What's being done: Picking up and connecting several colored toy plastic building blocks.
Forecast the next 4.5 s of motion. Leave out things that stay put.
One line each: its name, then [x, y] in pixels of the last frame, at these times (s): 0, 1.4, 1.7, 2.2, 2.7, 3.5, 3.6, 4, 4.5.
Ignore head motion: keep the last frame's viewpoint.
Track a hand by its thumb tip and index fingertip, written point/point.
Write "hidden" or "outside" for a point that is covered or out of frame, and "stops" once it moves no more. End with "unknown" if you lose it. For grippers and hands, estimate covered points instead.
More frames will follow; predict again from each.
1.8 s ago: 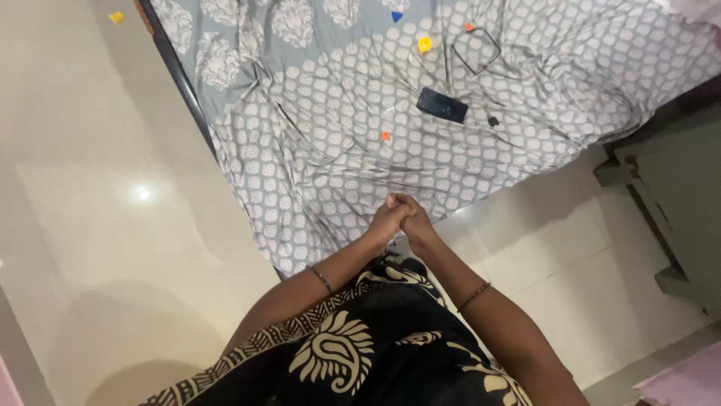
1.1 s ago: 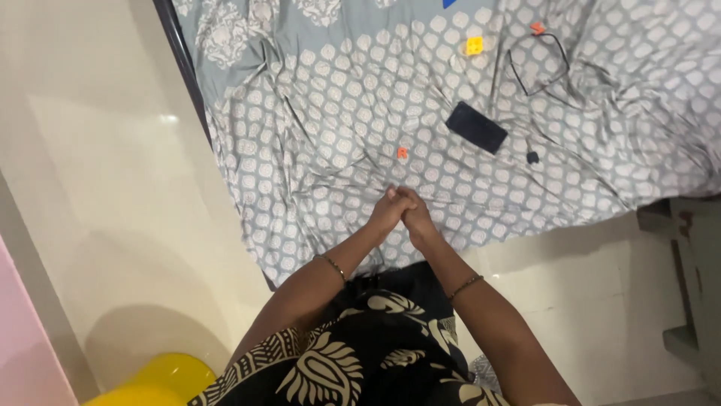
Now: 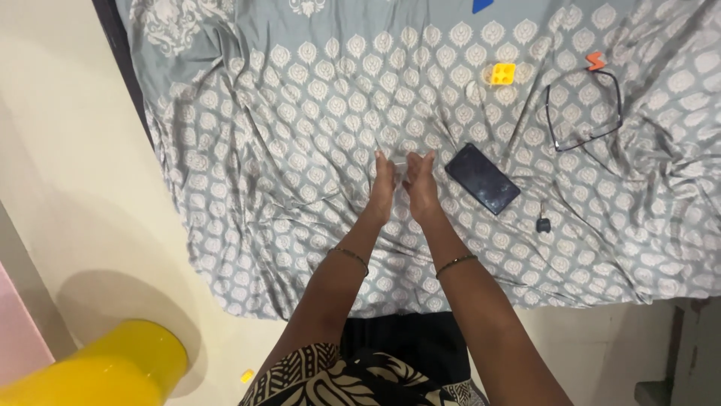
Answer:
small clear plastic cup: [400, 173] outside outside outside outside outside outside outside outside
left hand: [374, 156]/[386, 158] outside outside outside outside outside outside outside outside
right hand: [435, 154]/[411, 154] outside outside outside outside outside outside outside outside

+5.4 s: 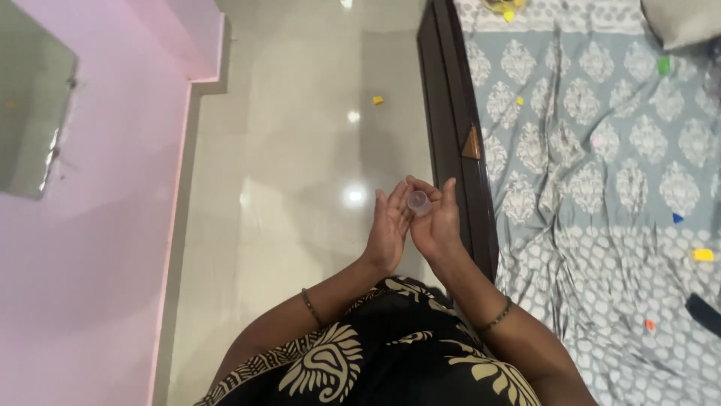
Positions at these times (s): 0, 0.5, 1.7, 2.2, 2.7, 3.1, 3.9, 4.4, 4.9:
small clear plastic cup: [419, 203] [443, 138] outside outside outside outside outside hidden hidden
left hand: [377, 194]/[409, 185] [410, 116]/[432, 121] outside outside outside outside outside outside/[500, 13] outside
right hand: [457, 186]/[415, 185] [477, 120]/[441, 121] outside outside outside outside outside [503, 6]/[498, 11] [511, 8]/[508, 10]

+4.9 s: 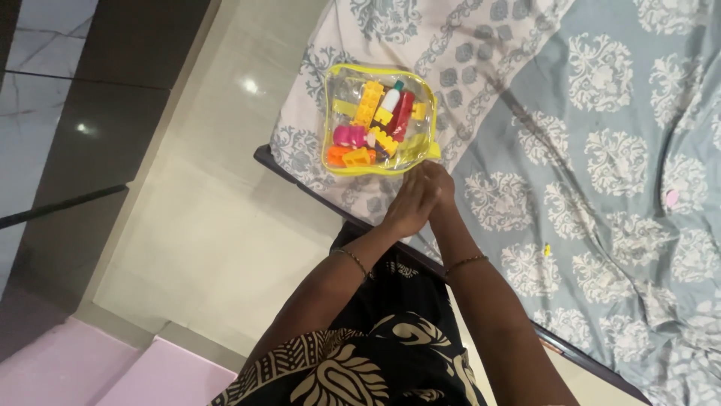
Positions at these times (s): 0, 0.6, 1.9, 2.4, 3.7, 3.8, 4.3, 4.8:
left hand: [436, 198]/[432, 173] [442, 201]/[424, 170] outside outside outside outside outside outside
right hand: [427, 164]/[421, 160] [431, 165]/[420, 162] outside/[539, 391] outside outside outside outside outside

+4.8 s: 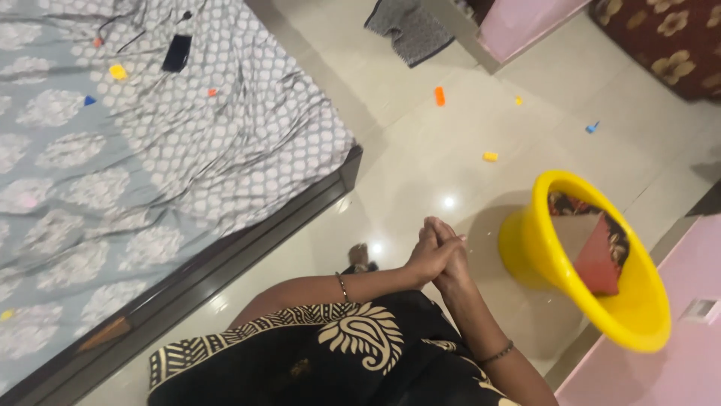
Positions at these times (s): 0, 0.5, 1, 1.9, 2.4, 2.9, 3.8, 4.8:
left hand: [461, 239]/[428, 218] [473, 129]/[448, 126] [422, 57]/[394, 72] [433, 6]/[415, 26] outside [291, 5]/[288, 26] [212, 18]/[217, 41] [204, 43]/[206, 57]
right hand: [439, 226]/[430, 222] [444, 121]/[440, 130] [396, 66]/[390, 73] [413, 20]/[407, 30] outside [285, 33]/[295, 33] [247, 45]/[251, 55] [225, 49]/[229, 50]

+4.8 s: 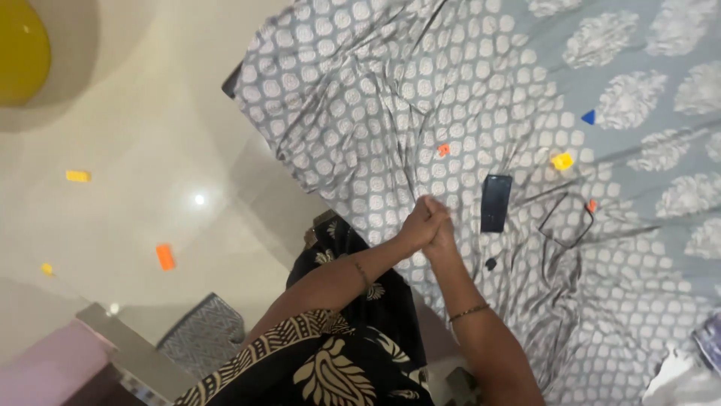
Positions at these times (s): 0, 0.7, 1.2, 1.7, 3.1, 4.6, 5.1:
left hand: [456, 190]/[453, 182] [464, 168]/[452, 164] [450, 179]/[443, 182] [364, 254]/[369, 251] outside outside outside
right hand: [429, 200]/[424, 202] [445, 163]/[446, 164] [431, 175]/[424, 182] [348, 247]/[349, 242] outside outside outside

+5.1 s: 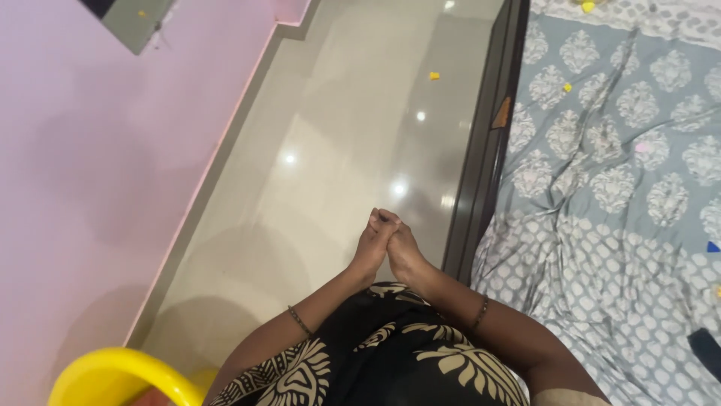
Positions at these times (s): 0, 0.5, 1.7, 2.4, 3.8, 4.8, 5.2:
left hand: [396, 223]/[396, 224] [454, 159]/[454, 163] [414, 18]/[418, 26] outside outside outside outside/[574, 6]
right hand: [374, 215]/[378, 215] [437, 153]/[433, 156] [397, 13]/[395, 29] outside outside outside outside

